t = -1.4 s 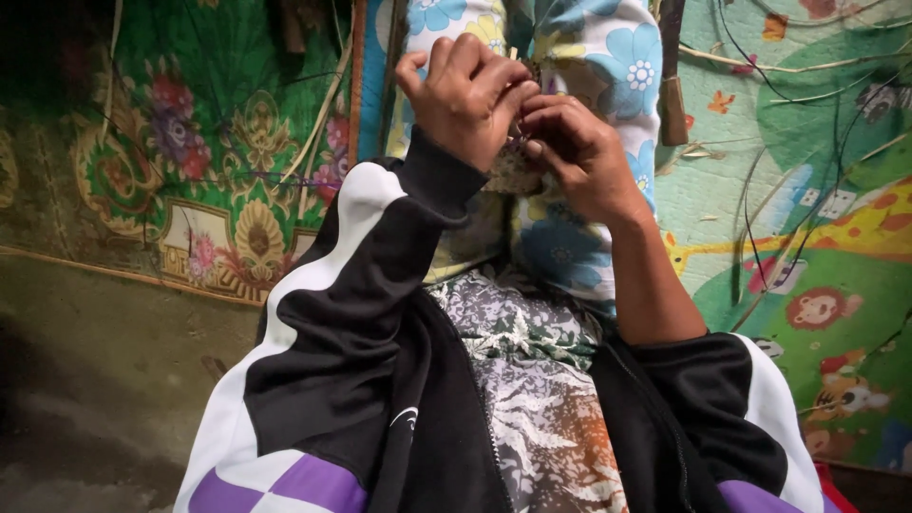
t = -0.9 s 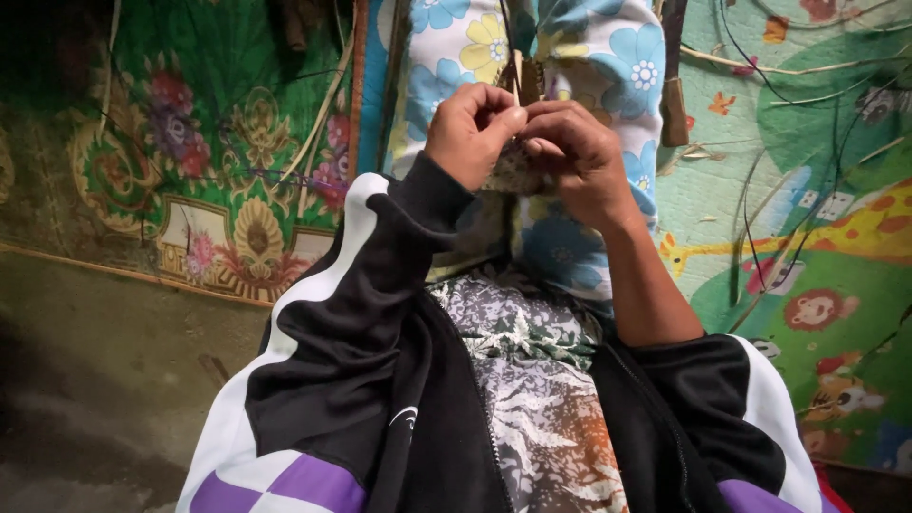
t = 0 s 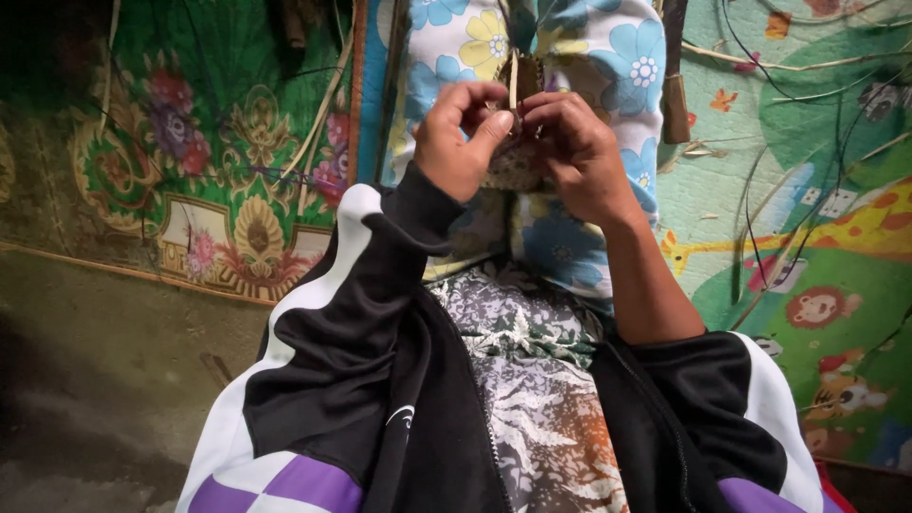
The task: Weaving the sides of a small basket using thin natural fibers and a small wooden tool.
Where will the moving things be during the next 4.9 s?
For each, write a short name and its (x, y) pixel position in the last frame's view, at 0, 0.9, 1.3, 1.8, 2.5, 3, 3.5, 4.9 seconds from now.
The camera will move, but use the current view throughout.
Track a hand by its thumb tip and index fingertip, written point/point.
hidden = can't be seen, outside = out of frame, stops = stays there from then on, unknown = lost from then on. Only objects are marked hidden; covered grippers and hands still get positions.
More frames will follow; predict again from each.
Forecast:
small woven basket with handle: (517, 133) (517, 127) (517, 128) (514, 130) (524, 122) (528, 121) (526, 116) (519, 131)
thin purple fiber strand: (499, 114) (419, 100) (418, 100) (477, 67) (528, 113) (415, 146) (505, 186) (412, 168)
left hand: (503, 123)/(501, 96) (500, 127)/(491, 126) (497, 125)/(489, 120) (510, 107)/(508, 101) (511, 117)/(516, 110) (527, 124)/(520, 118) (550, 154)/(517, 124) (142, 197)/(45, 215)
right hand: (538, 156)/(525, 129) (526, 155)/(517, 135) (523, 148)/(523, 138) (535, 132)/(528, 139) (547, 111)/(546, 112) (604, 112)/(606, 121) (475, 246)/(480, 249) (527, 144)/(526, 141)

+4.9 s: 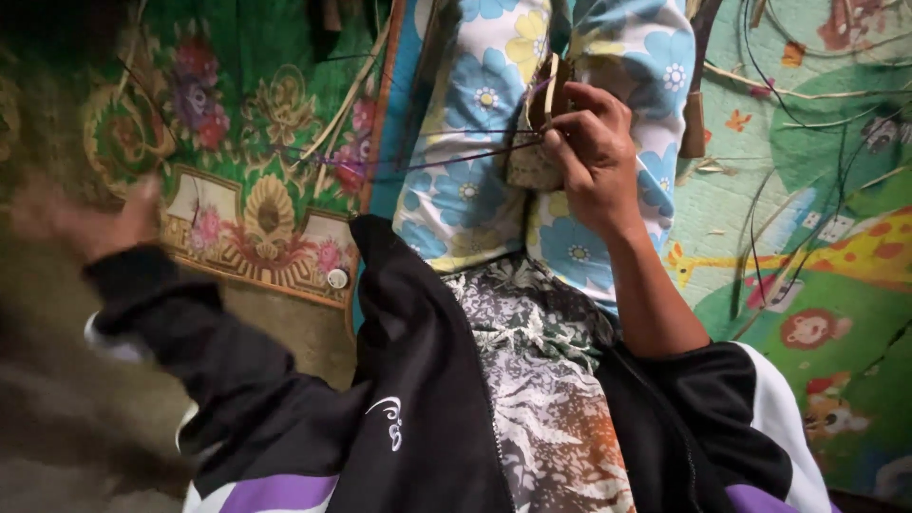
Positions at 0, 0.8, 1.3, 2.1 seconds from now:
left hand: (146, 174)/(45, 184) (162, 107)/(146, 94) (547, 147)/(531, 141) (530, 147)/(526, 148)

